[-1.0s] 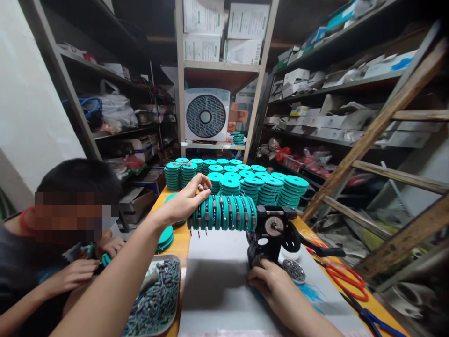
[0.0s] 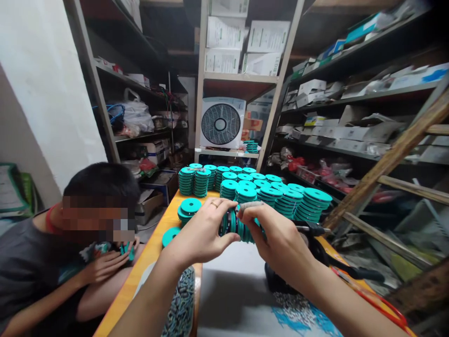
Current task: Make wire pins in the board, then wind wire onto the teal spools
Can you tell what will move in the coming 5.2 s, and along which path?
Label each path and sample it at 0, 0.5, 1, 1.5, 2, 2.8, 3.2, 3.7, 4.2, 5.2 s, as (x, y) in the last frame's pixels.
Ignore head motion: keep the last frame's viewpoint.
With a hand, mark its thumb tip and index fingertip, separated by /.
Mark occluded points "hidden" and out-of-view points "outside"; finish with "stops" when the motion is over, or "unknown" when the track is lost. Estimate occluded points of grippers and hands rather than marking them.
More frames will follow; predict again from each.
left hand: (239, 235)/(242, 207) (238, 235)/(240, 207) (238, 237)/(240, 208) (236, 236)/(239, 209) (235, 232)/(239, 211) (235, 234)/(239, 211) (230, 247)/(244, 209) (222, 238)/(238, 208) (226, 239)/(231, 206) (230, 233)/(231, 206)
right hand: (250, 219)/(245, 225) (246, 223)/(244, 231) (247, 223)/(246, 231) (248, 226)/(249, 236) (248, 237)/(241, 244) (258, 263)/(243, 249) (287, 286)/(273, 285) (285, 295)/(274, 299) (291, 301)/(272, 298) (268, 265)/(252, 264)

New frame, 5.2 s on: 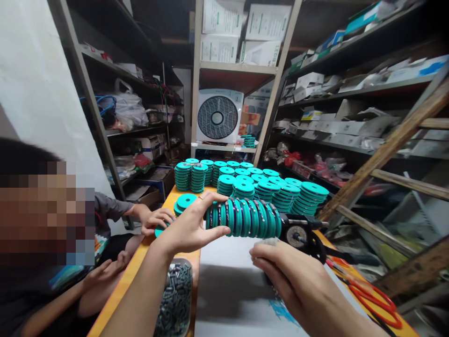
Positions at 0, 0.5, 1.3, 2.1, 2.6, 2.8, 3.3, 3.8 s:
right hand: (268, 261)/(252, 260) (247, 223)/(238, 219) (238, 220)/(237, 220) (239, 222)/(232, 227) (243, 235)/(226, 222) (241, 236)/(223, 225) (273, 278)/(261, 277) (281, 291)/(276, 301)

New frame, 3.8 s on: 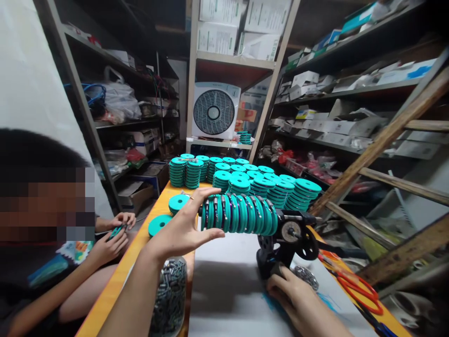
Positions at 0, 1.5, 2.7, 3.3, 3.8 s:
left hand: (223, 229)/(222, 192) (216, 238)/(216, 201) (217, 235)/(218, 200) stops
right hand: (274, 286)/(270, 295) (224, 227)/(216, 229) (251, 265)/(248, 277) (272, 283)/(267, 289) (269, 283)/(264, 285)

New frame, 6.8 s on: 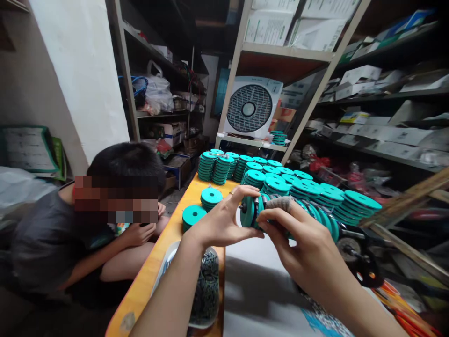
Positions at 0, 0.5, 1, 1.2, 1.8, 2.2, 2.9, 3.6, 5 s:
row of teal spools on a spindle: (284, 214) (282, 215) (284, 216) (284, 216) (301, 218) (309, 218) (298, 218) stops
left hand: (263, 235)/(264, 197) (263, 235)/(263, 198) (263, 236)/(263, 198) (264, 235)/(263, 198) (276, 239)/(268, 192) (285, 225)/(280, 195) (326, 248)/(346, 202) (343, 247)/(332, 206) (340, 236)/(324, 203)
right hand: (267, 223)/(259, 224) (264, 224)/(256, 224) (265, 218)/(264, 225) (264, 219)/(263, 228) (334, 303)/(322, 305) (320, 300)/(318, 307) (333, 311)/(324, 314) (385, 229)/(377, 225) (369, 241)/(345, 235)

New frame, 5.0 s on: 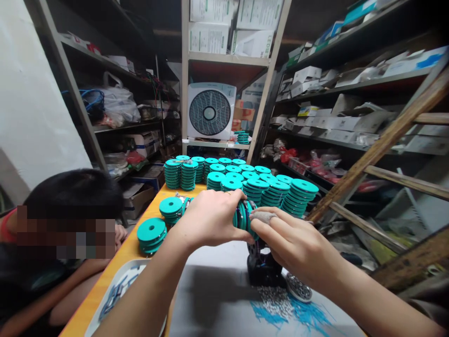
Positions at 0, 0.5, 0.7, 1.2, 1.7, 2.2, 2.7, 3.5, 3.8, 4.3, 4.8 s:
left hand: (253, 230)/(246, 201) (253, 230)/(245, 200) (254, 240)/(252, 196) (255, 238)/(255, 202) (253, 238)/(253, 202) (254, 239)/(253, 202) (255, 238)/(254, 202) (255, 237)/(255, 202) (255, 237)/(254, 202) (254, 238)/(252, 202) (253, 237)/(251, 205)
right hand: (263, 232)/(251, 229) (270, 249)/(253, 235) (298, 254)/(283, 236) (270, 295)/(264, 302) (264, 294)/(250, 295) (265, 300)/(258, 312) (286, 285)/(288, 293) (276, 217)/(270, 217) (271, 213)/(265, 213) (267, 221)/(262, 223) (267, 226)/(259, 226)

